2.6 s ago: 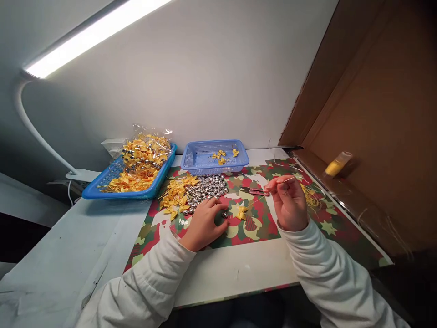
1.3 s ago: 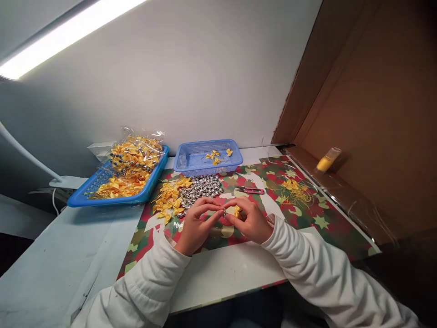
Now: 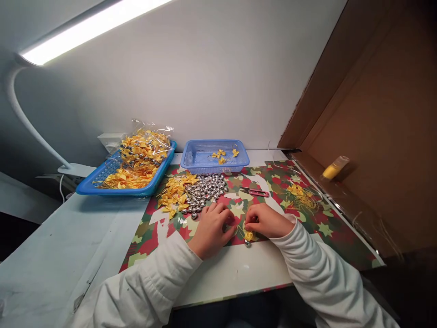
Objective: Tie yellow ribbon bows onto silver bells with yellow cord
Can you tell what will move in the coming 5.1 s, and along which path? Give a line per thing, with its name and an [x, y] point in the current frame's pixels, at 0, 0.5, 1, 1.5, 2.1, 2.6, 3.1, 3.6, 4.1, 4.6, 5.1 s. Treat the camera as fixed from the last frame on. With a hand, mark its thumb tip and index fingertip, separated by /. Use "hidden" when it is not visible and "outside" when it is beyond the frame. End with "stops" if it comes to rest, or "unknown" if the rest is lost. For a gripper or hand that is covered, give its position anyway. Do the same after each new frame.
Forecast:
yellow ribbon bow: [249, 236] [252, 234] [272, 232] [248, 215] [239, 214] [227, 205] stops
silver bell: [248, 244] [256, 241] hidden hidden hidden [230, 217] stops
needle with yellow cord: [243, 230] [268, 216] [281, 203] [266, 177] [260, 184] [238, 199] [236, 205] [235, 205] hidden hidden hidden
left hand: [235, 226]/[233, 223] [237, 245]/[254, 248] [247, 240]/[243, 237] [240, 217]/[244, 200] [236, 214]/[235, 214] [224, 202]/[223, 200] [226, 205]/[225, 203] [232, 213]/[229, 208] [230, 210]/[223, 213] stops
right hand: [247, 226]/[247, 230] [280, 191]/[275, 200] [294, 187]/[285, 197] [276, 164]/[269, 170] [267, 166]/[263, 172] [236, 199]/[242, 208] [234, 204]/[242, 217] [234, 205]/[241, 217] [234, 206]/[240, 220] [233, 208]/[241, 221] [234, 210]/[241, 221]

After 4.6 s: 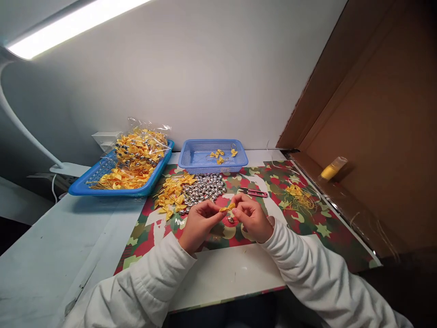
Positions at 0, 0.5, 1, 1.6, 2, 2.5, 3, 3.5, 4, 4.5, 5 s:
yellow ribbon bow: [227, 208] [228, 208] [228, 208] [228, 210] [227, 212] [227, 210] [226, 212] [227, 218] [230, 217] [226, 214] [230, 217]
silver bell: [231, 220] [231, 219] [231, 219] [230, 219] [230, 219] [229, 222] [228, 226] [226, 234] [227, 230] [230, 230] hidden
needle with yellow cord: hidden hidden hidden hidden hidden hidden hidden hidden hidden [228, 211] [258, 195]
left hand: [229, 212]/[221, 215] [228, 213]/[221, 215] [224, 213]/[221, 215] [222, 215]/[222, 217] [224, 218]/[224, 220] [221, 215]/[220, 216] [221, 217]/[219, 219] [225, 221]/[224, 226] [226, 221]/[224, 224] [225, 217]/[224, 224] [224, 219]/[224, 223]
right hand: [232, 209]/[239, 222] [232, 211]/[239, 223] [232, 212]/[238, 223] [231, 211]/[238, 223] [230, 211]/[237, 224] [228, 221]/[231, 223] [228, 221]/[230, 213] [230, 220]/[233, 218] [231, 221]/[234, 218] [227, 210]/[227, 214] [284, 174]/[285, 176]

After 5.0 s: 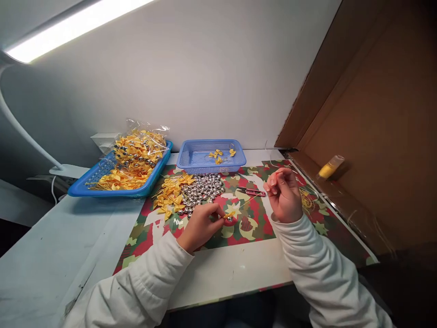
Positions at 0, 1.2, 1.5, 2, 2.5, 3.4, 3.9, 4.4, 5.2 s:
yellow ribbon bow: [229, 216] [230, 230] [230, 233] [238, 234] [235, 229] [233, 227] [231, 228] stops
needle with yellow cord: [256, 194] [240, 203] hidden hidden hidden hidden hidden hidden [224, 204]
left hand: [222, 218]/[223, 222] [221, 227]/[223, 235] [231, 239]/[233, 227] [235, 240]/[239, 238] [235, 237]/[236, 230] [232, 230]/[223, 240] [232, 240]/[231, 244] [224, 221]/[224, 221] [214, 206]/[212, 214]
right hand: [280, 173]/[282, 175] [255, 171]/[254, 177] [237, 174]/[239, 180] unknown

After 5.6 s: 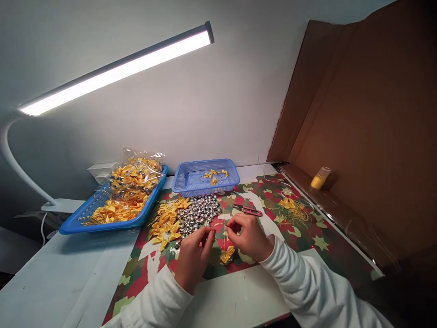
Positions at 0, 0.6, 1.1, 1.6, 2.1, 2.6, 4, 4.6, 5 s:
needle with yellow cord: [222, 229] [223, 231] [222, 232] [223, 236] [220, 237] [222, 243] [224, 235] [229, 239] hidden
left hand: [215, 232]/[215, 236] [216, 236]/[217, 234] [215, 237]/[216, 236] [222, 237]/[220, 236] [219, 234]/[219, 240] [221, 239]/[221, 245] [221, 242]/[224, 240] [229, 257]/[223, 258] [230, 257]/[223, 256]
right hand: [227, 229]/[227, 233] [222, 226]/[225, 226] [223, 224]/[227, 226] [223, 226]/[226, 228] [223, 228]/[227, 230] [222, 237]/[225, 240] [226, 233]/[229, 243] [232, 236]/[234, 244] [234, 244]/[239, 253]

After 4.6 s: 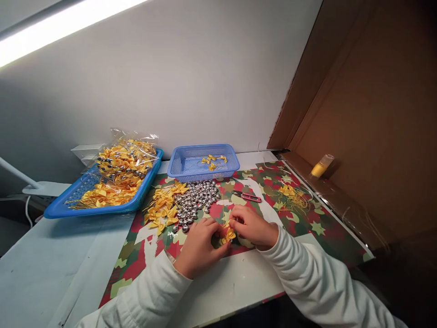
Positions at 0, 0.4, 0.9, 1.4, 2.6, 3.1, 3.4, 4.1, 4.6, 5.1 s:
yellow ribbon bow: [228, 234] [227, 235] [224, 224] [222, 224] [221, 228] [215, 216] [213, 213] [213, 211] [211, 211] [215, 214]
needle with yellow cord: [228, 224] hidden hidden hidden [221, 220] [227, 214] [228, 210] [229, 221] [222, 219] [221, 219]
left hand: [228, 241]/[222, 242] [228, 241]/[222, 240] [226, 226]/[223, 235] [226, 226]/[221, 232] [225, 229]/[220, 237] [216, 218]/[209, 226] [212, 216]/[207, 222] [212, 210]/[205, 220] [208, 211]/[202, 220] [213, 215]/[206, 224]
right hand: [231, 221]/[233, 229] [233, 229]/[238, 237] [228, 218]/[231, 227] [228, 218]/[231, 227] [225, 222]/[225, 228] [235, 212]/[236, 218] [252, 205]/[250, 212] [250, 224]/[249, 229] [227, 220]/[231, 228] [226, 223]/[229, 232]

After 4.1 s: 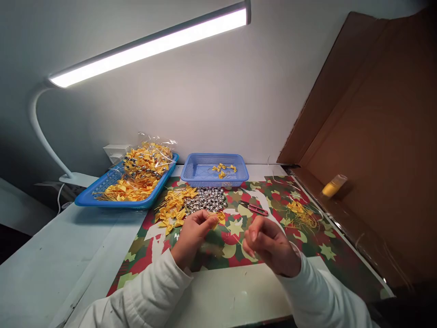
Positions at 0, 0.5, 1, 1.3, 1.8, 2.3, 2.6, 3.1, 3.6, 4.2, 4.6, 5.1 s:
yellow ribbon bow: [221, 218] [219, 217] [222, 221] [223, 221] [223, 222] [223, 223] [223, 222] [224, 223] [224, 224] [225, 225] stops
needle with yellow cord: [236, 230] [228, 227] [227, 227] [227, 228] [227, 229] [227, 229] [227, 229] [228, 230] [228, 230] [227, 229] [227, 230] hidden
left hand: [219, 217]/[212, 225] [215, 217]/[209, 225] [220, 221]/[212, 229] [220, 221]/[213, 229] [219, 220]/[214, 228] [220, 223]/[215, 228] [219, 223]/[215, 228] [221, 224]/[215, 231] stops
right hand: [257, 234]/[255, 240] [233, 228]/[237, 237] [232, 232]/[234, 241] [232, 231]/[236, 242] [232, 232]/[236, 242] [233, 231]/[236, 241] [234, 231]/[236, 241] [233, 231]/[236, 241] [232, 232]/[234, 241] [234, 228]/[229, 234] [230, 228]/[228, 233] [230, 229]/[228, 234]

